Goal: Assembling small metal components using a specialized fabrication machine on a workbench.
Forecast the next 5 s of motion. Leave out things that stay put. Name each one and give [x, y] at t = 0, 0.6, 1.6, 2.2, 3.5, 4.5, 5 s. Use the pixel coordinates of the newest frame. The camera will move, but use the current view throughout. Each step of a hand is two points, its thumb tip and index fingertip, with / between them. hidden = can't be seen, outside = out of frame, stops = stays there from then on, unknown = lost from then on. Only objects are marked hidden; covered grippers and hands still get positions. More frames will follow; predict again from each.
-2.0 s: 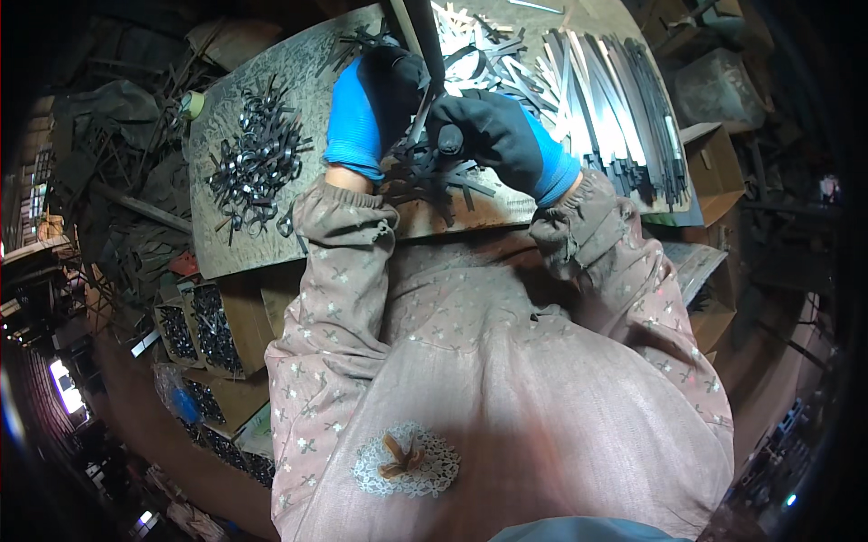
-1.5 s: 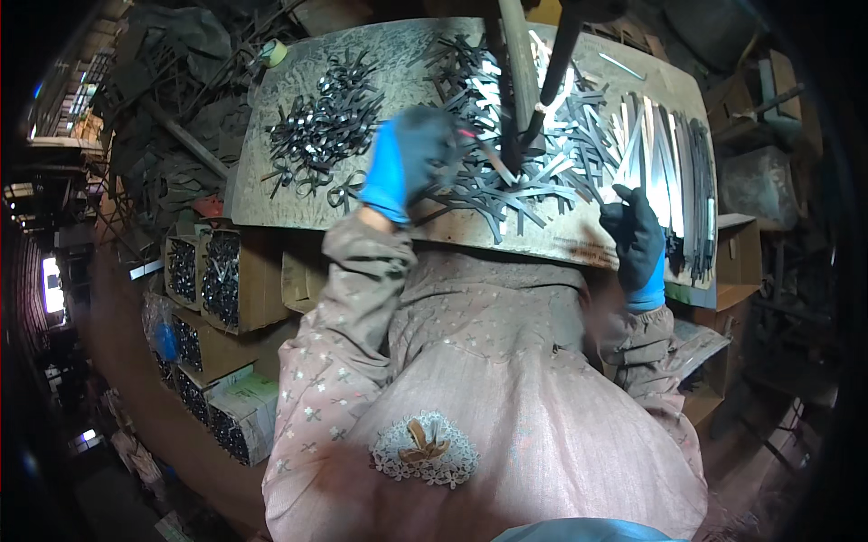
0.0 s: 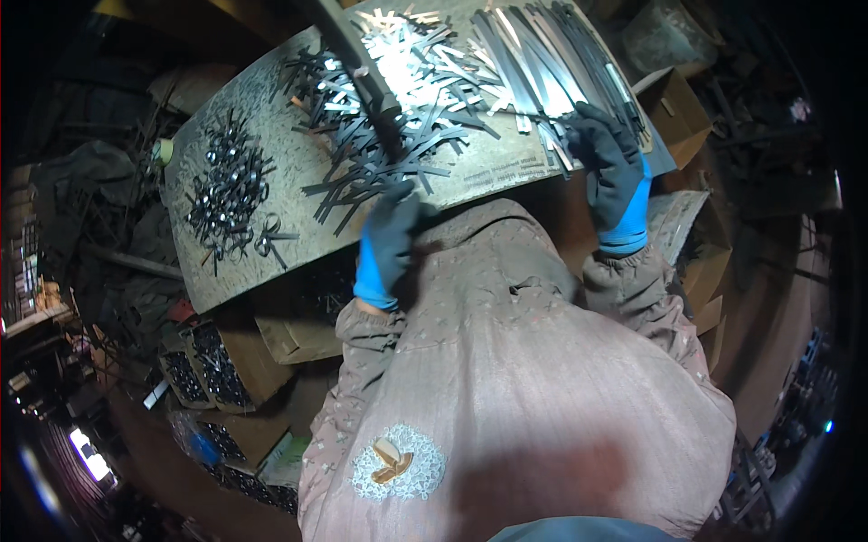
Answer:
long flat metal strip: [553, 135] [391, 199] [378, 70] [375, 67] [424, 64] [363, 118] [361, 119]
left hand: [424, 227]/[422, 197] [429, 198]/[436, 139] [398, 100]/[407, 90] [391, 106]/[394, 102] [408, 124]/[410, 122] [433, 142]/[407, 143] [430, 150]/[404, 156]
right hand: [588, 144]/[577, 116] [478, 177]/[474, 136] [419, 81]/[416, 77] [417, 107]/[408, 78] [419, 81]/[401, 61] [423, 107]/[400, 80] [432, 99]/[406, 76]

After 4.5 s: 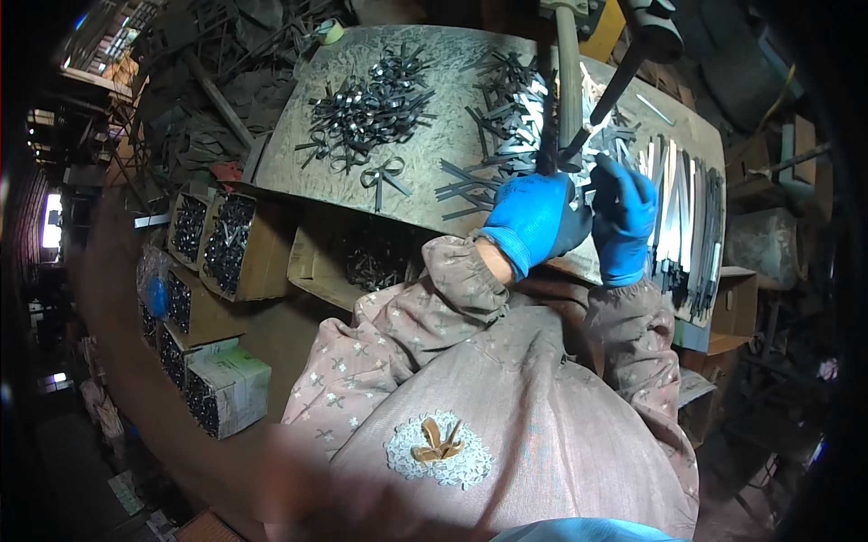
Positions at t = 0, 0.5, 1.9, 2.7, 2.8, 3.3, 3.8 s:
long flat metal strip: [549, 156] [546, 155] [584, 135] [576, 134] [574, 138] [583, 154] [552, 213]
left hand: [587, 216]/[563, 200] [580, 219]/[555, 207] [570, 118]/[583, 99] [597, 122]/[589, 103] [598, 125]/[589, 103] [534, 160]/[570, 143] [516, 226]/[535, 204]
right hand: [597, 185]/[602, 156] [607, 185]/[610, 159] [614, 150]/[613, 138] [594, 161]/[583, 148] [594, 166]/[581, 149] [599, 184]/[588, 158] [562, 263]/[569, 203]

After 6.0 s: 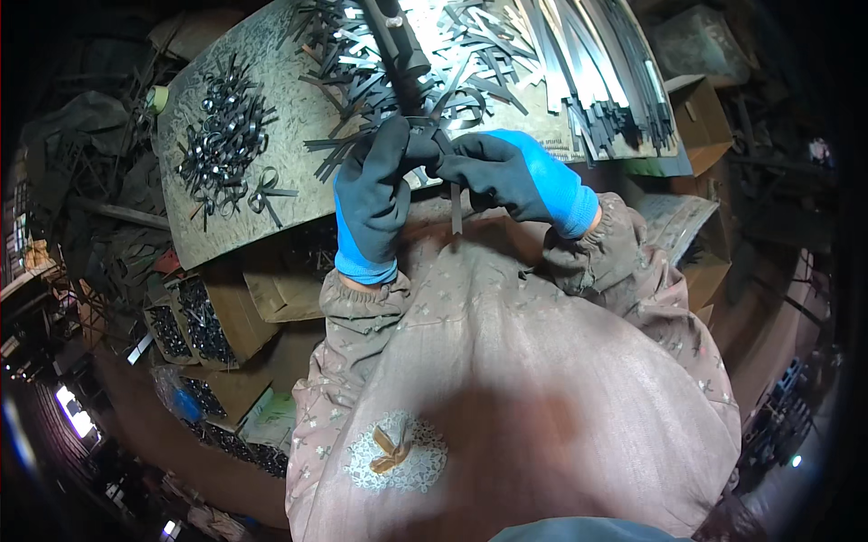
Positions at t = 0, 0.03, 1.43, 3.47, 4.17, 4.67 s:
long flat metal strip: [426, 125] [427, 125] [404, 41] [455, 107] [402, 33] [395, 26]
V-shaped metal piece: [448, 160] [448, 160] [415, 75] [445, 128] [395, 60] [386, 55]
left hand: [395, 183]/[409, 121] [395, 182]/[408, 119] [366, 75]/[371, 40] [419, 94]/[427, 86] [373, 23]/[365, 21] [383, 31]/[373, 26]
right hand: [470, 197]/[435, 166] [469, 197]/[435, 166] [419, 84]/[400, 88] [482, 144]/[447, 116] [428, 98]/[394, 59] [414, 83]/[397, 60]

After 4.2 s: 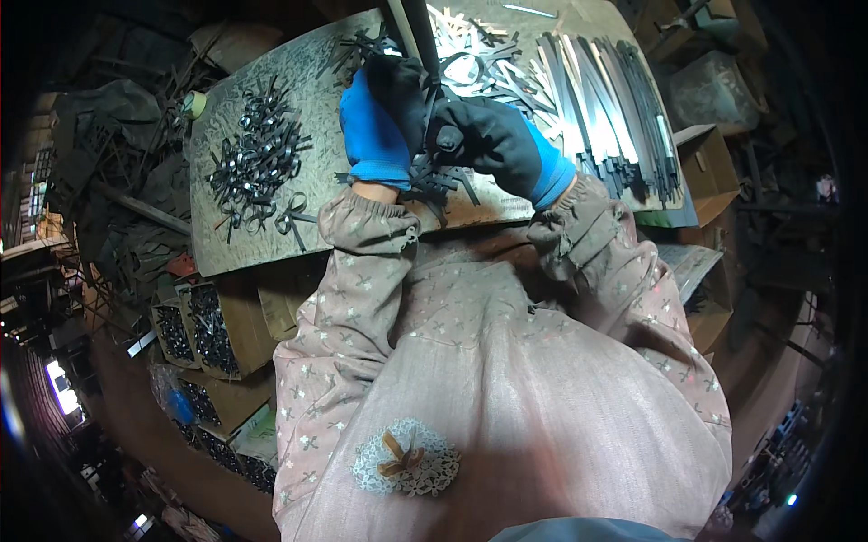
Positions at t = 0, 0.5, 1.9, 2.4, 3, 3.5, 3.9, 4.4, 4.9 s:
long flat metal strip: hidden hidden hidden hidden [438, 225] [418, 176] [443, 85] [445, 71] [434, 74]
left hand: [411, 71]/[404, 68] [419, 78]/[410, 72] [395, 237]/[398, 222] [417, 263]/[418, 232] [494, 237]/[500, 199] [453, 180]/[454, 149] [456, 128]/[467, 109] [450, 136]/[466, 94] [455, 129]/[456, 95]
right hand: [455, 147]/[428, 109] [443, 132]/[430, 109] [565, 200]/[563, 183] [581, 212]/[589, 198] [556, 217]/[552, 185] [492, 156]/[485, 137] [490, 96]/[483, 90] [476, 83]/[467, 85] [461, 88]/[454, 79]

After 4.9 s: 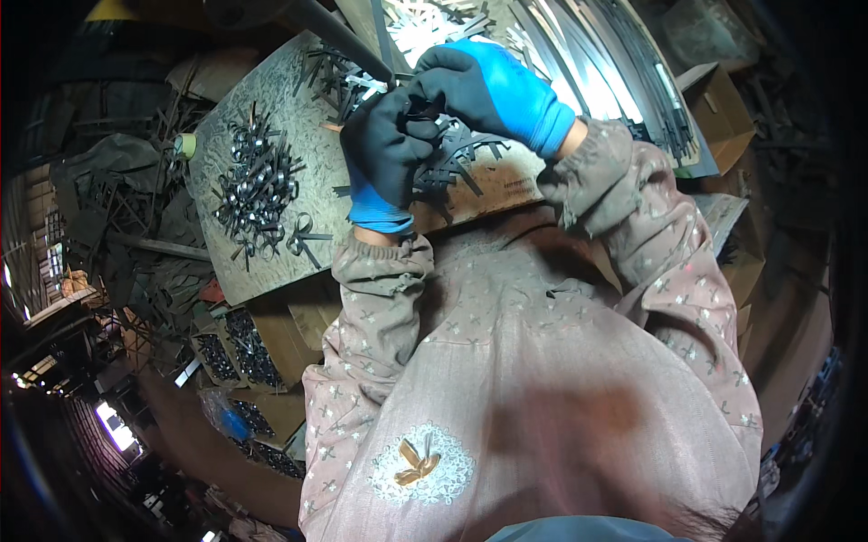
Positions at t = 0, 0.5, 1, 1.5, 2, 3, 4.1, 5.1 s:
long flat metal strip: [396, 76] [396, 83] [462, 105] [424, 140] [457, 124] [413, 123] [401, 95] [469, 246]
left hand: [431, 131]/[425, 92] [412, 120]/[406, 103] [468, 147]/[435, 120] [456, 164]/[433, 154] [467, 151]/[446, 148] [410, 147]/[391, 118] [368, 74]/[373, 44] [457, 265]/[459, 251]
right hand: [429, 84]/[420, 75] [432, 95]/[400, 85] [455, 123]/[436, 85] [454, 128]/[428, 100] [474, 97]/[441, 70] [448, 107]/[435, 81] [441, 105]/[422, 96] [495, 262]/[469, 239]

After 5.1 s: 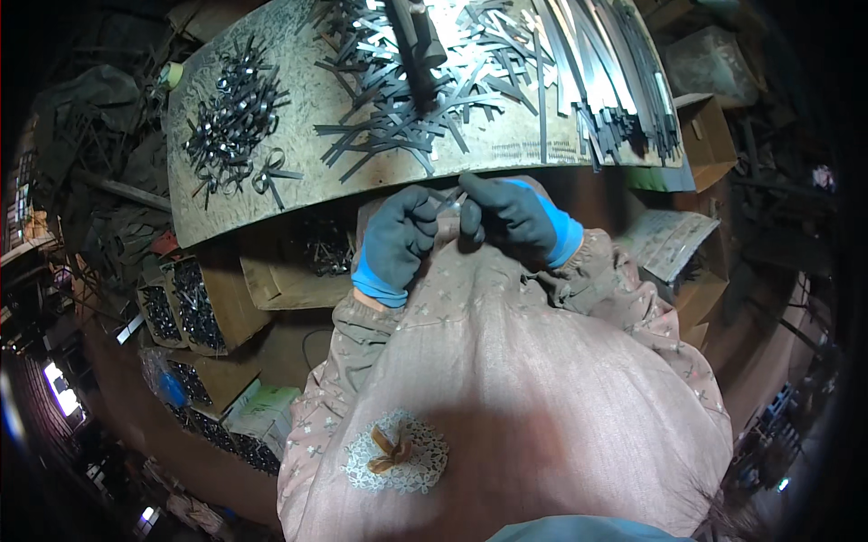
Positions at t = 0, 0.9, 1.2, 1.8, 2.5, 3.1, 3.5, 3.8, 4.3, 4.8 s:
long flat metal strip: [449, 198] [331, 212] [361, 181] [391, 126] [427, 110] [429, 94] [426, 55] [418, 38] [418, 17] [416, 14]
V-shaped metal piece: hidden hidden [385, 210] [413, 163] [451, 139] [449, 123] [442, 86] [435, 66] [427, 44] [426, 42]
left hand: [432, 218]/[437, 203] [338, 258]/[330, 219] [358, 232]/[366, 206] [375, 173]/[404, 130] [387, 166]/[423, 118] [388, 149]/[418, 103] [394, 109]/[413, 71] [387, 81]/[404, 45] [395, 43]/[396, 14] [397, 46]/[399, 17]
right hand: [475, 216]/[450, 190] [397, 201]/[368, 196] [425, 234]/[394, 225] [452, 188]/[420, 157] [452, 153]/[438, 143] [455, 151]/[432, 138] [441, 103]/[423, 100] [435, 79]/[420, 81] [436, 55]/[407, 60] [430, 50]/[409, 58]

